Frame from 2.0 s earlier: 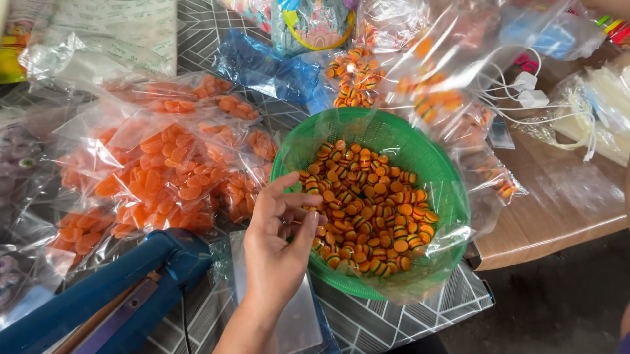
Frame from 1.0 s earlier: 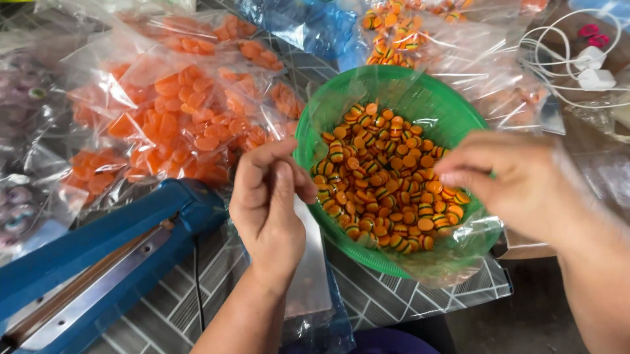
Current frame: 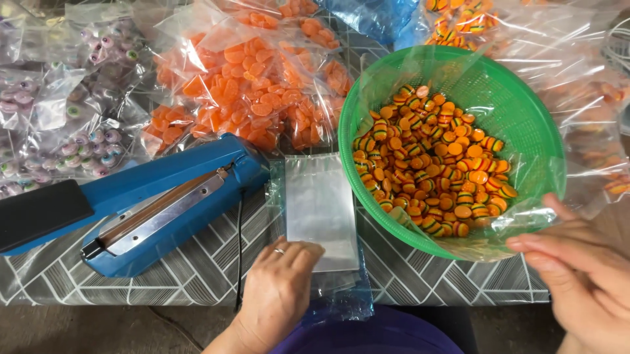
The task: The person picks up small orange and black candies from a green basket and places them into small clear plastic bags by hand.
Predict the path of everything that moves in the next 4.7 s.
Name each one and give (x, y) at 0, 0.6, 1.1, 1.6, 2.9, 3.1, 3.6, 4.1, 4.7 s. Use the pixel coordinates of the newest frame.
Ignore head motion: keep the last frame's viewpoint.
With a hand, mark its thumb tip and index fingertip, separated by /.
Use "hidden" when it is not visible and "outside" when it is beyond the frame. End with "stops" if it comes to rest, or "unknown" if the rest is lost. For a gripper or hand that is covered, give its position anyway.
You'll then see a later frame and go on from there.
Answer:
small clear plastic candy bag: (321, 216) (398, 297) (391, 219) (368, 162) (435, 198) (438, 200) (429, 196) (419, 186) (414, 160)
handful of orange striped candies: hidden hidden hidden hidden (497, 140) (485, 150) (455, 129) (425, 178) (410, 174)
left hand: (309, 255)/(322, 253) (379, 270)/(380, 271) (378, 188)/(376, 189) (350, 126)/(359, 128) (421, 150)/(396, 183) (420, 150)/(406, 179) (405, 157)/(418, 136) (429, 210)/(419, 130) (407, 198)/(410, 140)
right hand: (534, 252)/(522, 239) (425, 288)/(423, 264) (463, 184)/(447, 168) (408, 145)/(390, 135) (505, 163)/(508, 134) (490, 168)/(492, 142) (445, 141)/(458, 127) (429, 155)/(432, 162) (528, 170)/(470, 152)

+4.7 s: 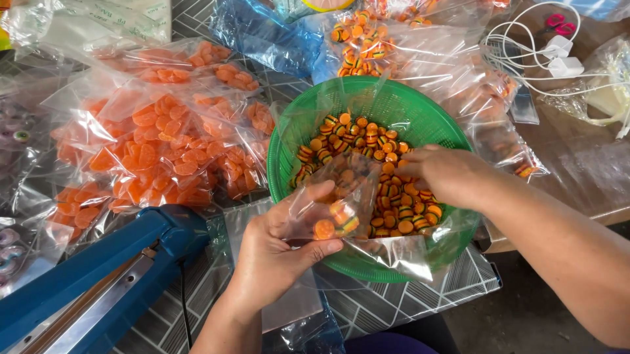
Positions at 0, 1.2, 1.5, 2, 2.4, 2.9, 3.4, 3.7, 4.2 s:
handful of orange striped candies: hidden (418, 193) (414, 202) (426, 146) (416, 153) (417, 156) (418, 156) (411, 158) (413, 158)
right hand: (447, 181)/(396, 172) (419, 206)/(401, 194) (419, 215)/(401, 204) (438, 140)/(423, 128) (430, 141)/(428, 144) (441, 122)/(406, 139) (440, 129)/(406, 140) (419, 146)/(402, 142) (416, 161)/(402, 145)

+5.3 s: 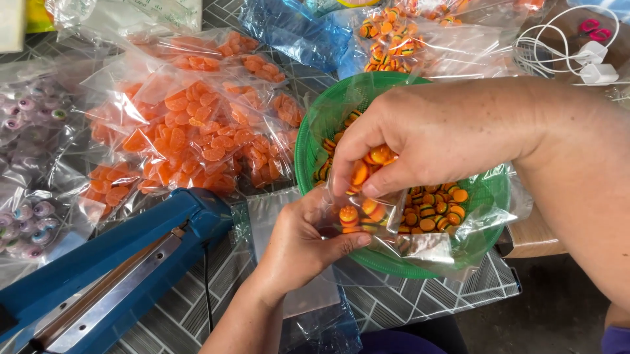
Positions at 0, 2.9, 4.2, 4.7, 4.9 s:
small clear plastic candy bag: (362, 208) (340, 54) hidden hidden hidden
small clear plastic candy bag: hidden hidden (292, 256) outside outside
left hand: (371, 240)/(369, 202) (416, 343)/(430, 311) (298, 295)/(296, 286) outside (328, 348)/(328, 350)
right hand: (365, 199)/(340, 204) (354, 20)/(341, 13) outside outside/(351, 350) (349, 337)/(351, 341)

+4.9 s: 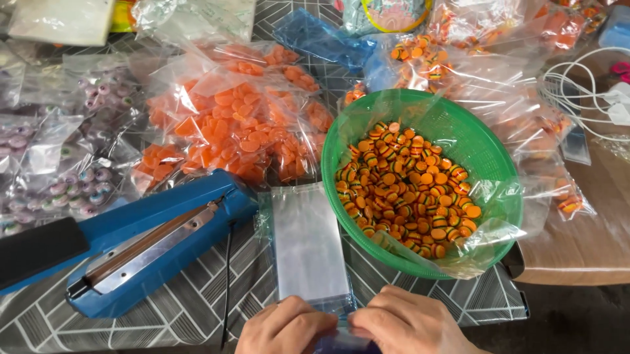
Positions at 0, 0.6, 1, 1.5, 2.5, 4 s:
small clear plastic candy bag: (341, 340) (334, 315) (352, 266) (372, 209) (391, 216) (431, 182)
handful of orange striped candies: hidden hidden hidden (427, 166) (448, 168) (469, 123)
left hand: (336, 321)/(336, 325) (315, 284)/(320, 287) (335, 217)/(346, 220) (353, 174)/(365, 192) (371, 186)/(377, 177) (417, 141)/(403, 176)
right hand: (356, 317)/(357, 320) (424, 160)/(415, 149) (430, 209)/(390, 187) (421, 177)/(412, 160) (471, 170)/(448, 155) (452, 129)/(452, 114)

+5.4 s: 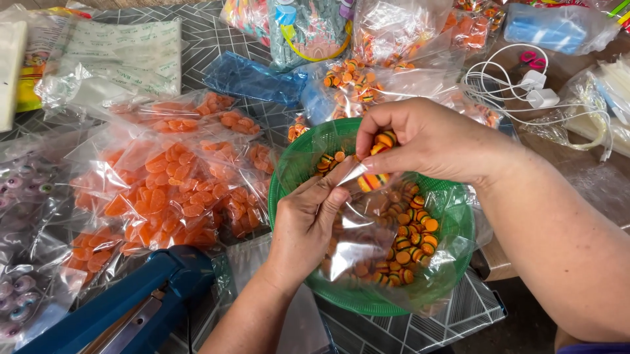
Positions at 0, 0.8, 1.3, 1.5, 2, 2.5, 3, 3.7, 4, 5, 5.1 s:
small clear plastic candy bag: (362, 224) (372, 241) (374, 242) (368, 242) (333, 187) (332, 187) (341, 195) stops
handful of orange striped candies: (377, 163) (372, 211) (361, 212) (369, 226) (329, 180) (332, 189) (338, 193) (342, 199) stops
handful of orange striped candies: hidden hidden hidden hidden hidden (388, 201) (404, 192) (406, 197) (403, 196) stops
left hand: (345, 191)/(354, 183) (371, 249)/(380, 199) (374, 238)/(374, 194) (366, 255)/(376, 218) (338, 210)/(329, 148) (340, 218)/(338, 169) (343, 215)/(344, 167) (349, 222)/(350, 171) stops
right hand: (362, 168)/(361, 155) (366, 185)/(371, 186) (356, 194)/(359, 185) (351, 203)/(337, 200) (391, 211)/(369, 185) (386, 216)/(369, 197) (405, 196)/(392, 181) (426, 217)/(397, 181) (422, 206)/(399, 185) (424, 197)/(406, 185) (423, 199)/(403, 183)

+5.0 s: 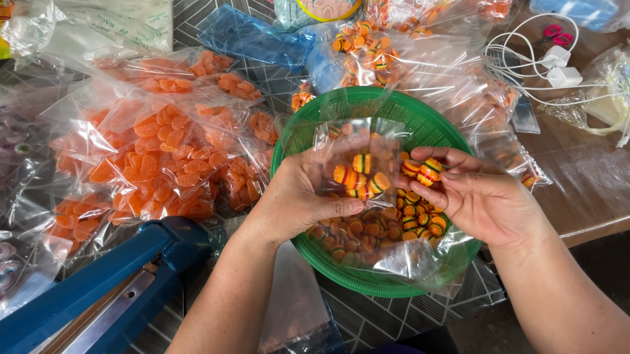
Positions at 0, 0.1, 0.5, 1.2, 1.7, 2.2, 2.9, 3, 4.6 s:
small clear plastic candy bag: (360, 175) (361, 175) (357, 174) (363, 185) (363, 194) (357, 179) (360, 183) (358, 182) hidden
handful of orange striped candies: (359, 178) (360, 177) (356, 173) (358, 186) (358, 191) (351, 177) (353, 185) (351, 184) hidden
handful of orange striped candies: (422, 171) (423, 171) (424, 173) (469, 123) (364, 181) hidden hidden hidden hidden
left hand: (366, 204)/(375, 139) (365, 205)/(370, 142) (363, 195)/(365, 140) (369, 208)/(373, 152) (374, 214)/(383, 165) (363, 193)/(367, 143) (368, 199)/(373, 152) (367, 201)/(370, 155) (368, 213)/(372, 185)
right hand: (446, 178)/(427, 164) (444, 180)/(423, 162) (441, 181)/(419, 160) (477, 146)/(455, 112) (382, 177)/(357, 167) (398, 178)/(396, 177) (381, 190)/(374, 183) (400, 170)/(390, 155) unknown

